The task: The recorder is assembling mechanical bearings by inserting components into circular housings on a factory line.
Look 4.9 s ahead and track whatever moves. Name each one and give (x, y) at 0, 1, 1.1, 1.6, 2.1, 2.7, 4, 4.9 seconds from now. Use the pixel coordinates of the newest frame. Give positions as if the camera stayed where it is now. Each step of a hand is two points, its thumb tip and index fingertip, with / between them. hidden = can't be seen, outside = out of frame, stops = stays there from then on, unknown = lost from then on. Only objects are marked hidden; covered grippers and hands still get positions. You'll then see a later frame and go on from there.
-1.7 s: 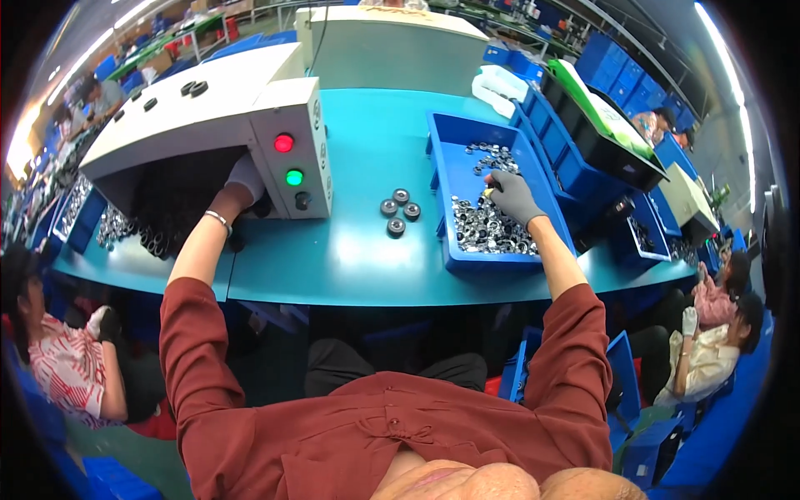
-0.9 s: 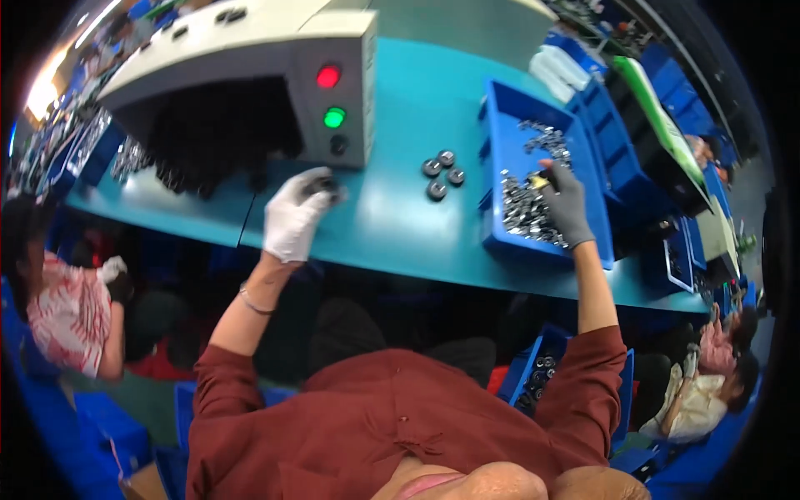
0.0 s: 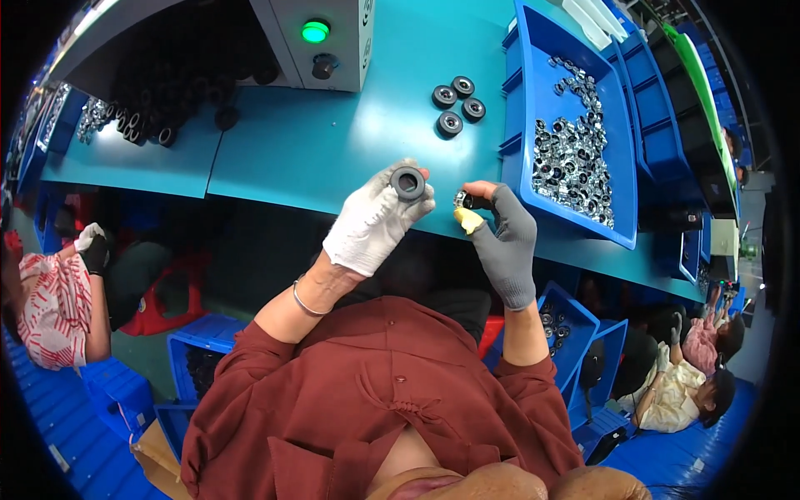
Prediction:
black rubber tire: (408, 182) (414, 196) (415, 193) (417, 201) stops
left hand: (388, 189)/(413, 163) (396, 198)/(413, 174) (394, 198)/(414, 176) (380, 188)/(419, 192) (385, 185)/(423, 180) (397, 183)/(426, 176) (400, 202)/(420, 176) (399, 203)/(417, 176)
right hand: (463, 214)/(469, 189) (450, 216)/(453, 192) stops

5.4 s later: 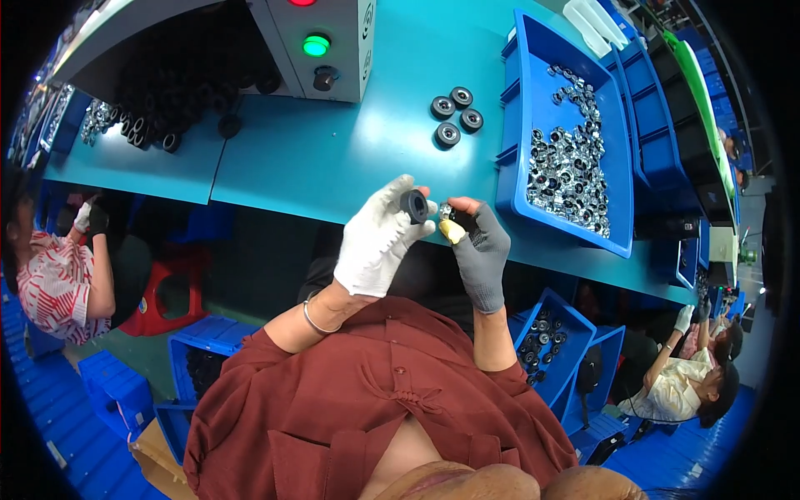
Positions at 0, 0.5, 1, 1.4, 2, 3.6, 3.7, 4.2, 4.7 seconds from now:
black rubber tire: (414, 206) (414, 213) (423, 215) (422, 218) (430, 223) (436, 187) (437, 187) (426, 191) (426, 197)
chrome wheel hub: (445, 210) (451, 212) (450, 215) (455, 219) (434, 223) hidden hidden hidden (428, 201)
left hand: (404, 213)/(407, 179) (420, 230)/(412, 192) (422, 237)/(420, 194) (420, 239)/(420, 195) (424, 244)/(423, 198) (439, 196)/(443, 181) (438, 191)/(441, 179) (434, 197)/(432, 181) (430, 207)/(429, 189)
right hand: (447, 225)/(452, 202) (451, 225)/(454, 202) (454, 225)/(451, 203) (460, 228)/(455, 206) (447, 239)/(441, 211) (452, 210)/(455, 180) (459, 214)/(459, 185) (450, 224)/(447, 191) (448, 215)/(443, 187)

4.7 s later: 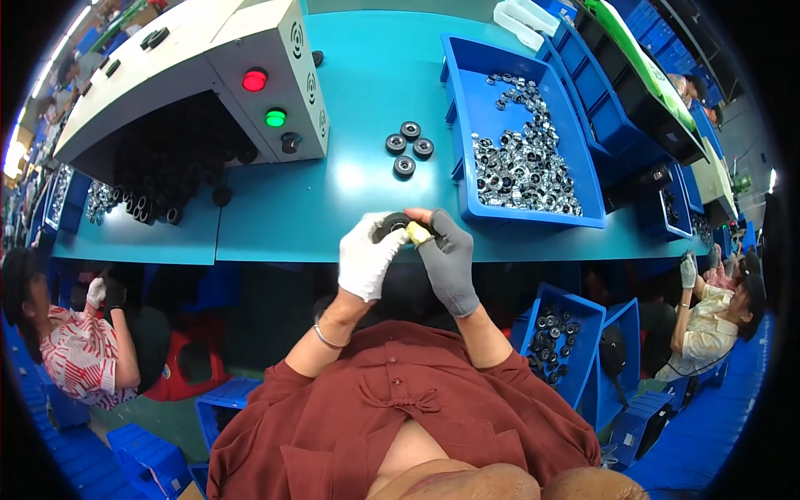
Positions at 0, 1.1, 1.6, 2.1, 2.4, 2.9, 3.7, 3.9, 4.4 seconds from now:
black rubber tire: (395, 225) (400, 226) (404, 235) (410, 240) (414, 242) (417, 248) (413, 244) stops
chrome wheel hub: (398, 227) (402, 227) (402, 235) (409, 240) (412, 242) (415, 248) (412, 248) stops
left hand: (401, 233)/(397, 218) (387, 231)/(395, 223) (388, 229)/(395, 242) (390, 233)/(401, 239) (400, 239)/(407, 240) (410, 251)/(412, 257) (412, 247)/(418, 246) (419, 257)/(420, 247) (392, 228)/(421, 230)
right hand: (417, 235)/(406, 213) (423, 240)/(410, 224) (408, 253)/(406, 223) (407, 258)/(410, 226) (417, 260)/(412, 226) (414, 264)/(412, 233) (425, 259)/(419, 234) stops

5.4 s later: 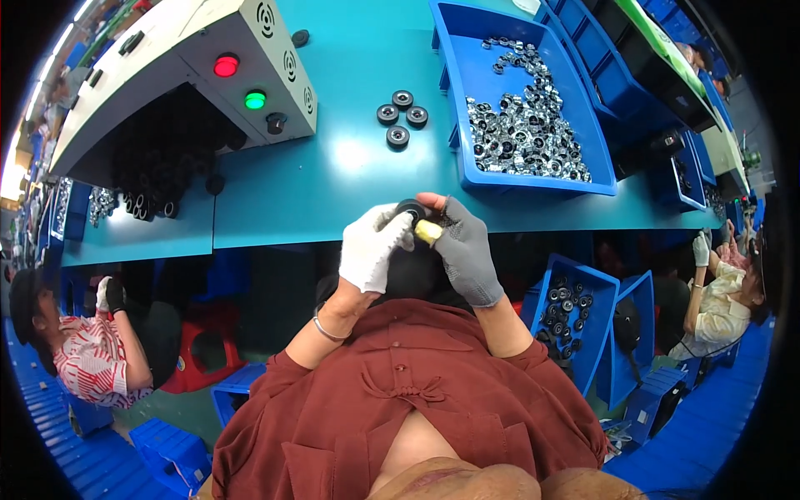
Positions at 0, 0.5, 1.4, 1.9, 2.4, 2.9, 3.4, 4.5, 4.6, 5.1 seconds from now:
black rubber tire: (410, 212) (415, 208) (416, 214) (400, 197) (387, 163) (374, 128) stops
chrome wheel hub: (411, 215) hidden hidden hidden hidden (374, 127) stops
black rubber tire: hidden hidden hidden hidden hidden hidden hidden (302, 198) (322, 202) (369, 204)
left hand: (409, 221)/(411, 211) (407, 205)/(407, 201) (415, 219)/(417, 217) (383, 189)/(399, 201) (259, 173)/(246, 157) (262, 79)/(262, 69) (256, 76)/(257, 68) (287, 214)/(300, 178) (306, 217)/(325, 182) (361, 217)/(371, 182)
right hand: (427, 223)/(418, 208) (427, 224)/(422, 201) (432, 211)/(417, 208) (410, 216)/(398, 181) (385, 136)/(384, 126) (514, 117)/(506, 96) (521, 103)/(523, 97) (522, 99)/(522, 94) (525, 102)/(526, 96) (453, 180)/(454, 168)

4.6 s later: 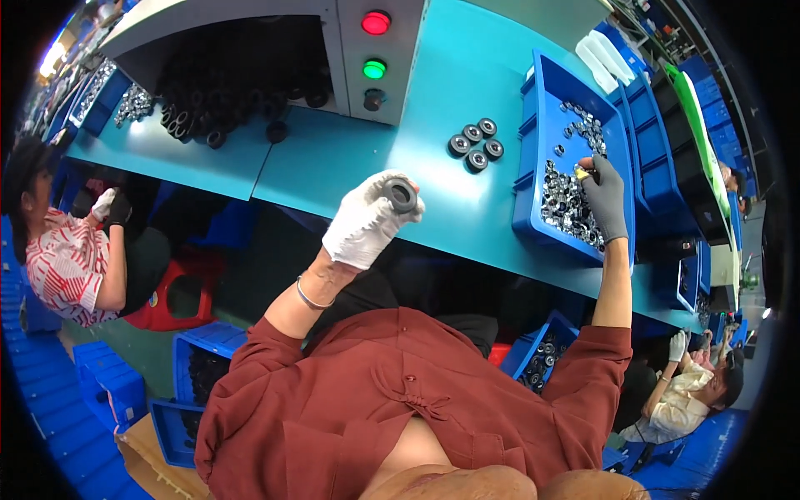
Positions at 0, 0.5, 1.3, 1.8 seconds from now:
black rubber tire: (400, 195) (440, 213) (422, 205) (433, 205)
chrome wheel hub: hidden (513, 212) (471, 210) (471, 222)
left hand: (386, 204)/(404, 176) (435, 223)/(443, 193) (427, 227)/(408, 175) (405, 198)/(435, 196)
right hand: (582, 172)/(584, 167) (519, 220)/(522, 210) (484, 224)/(476, 200) (474, 234)/(473, 212)

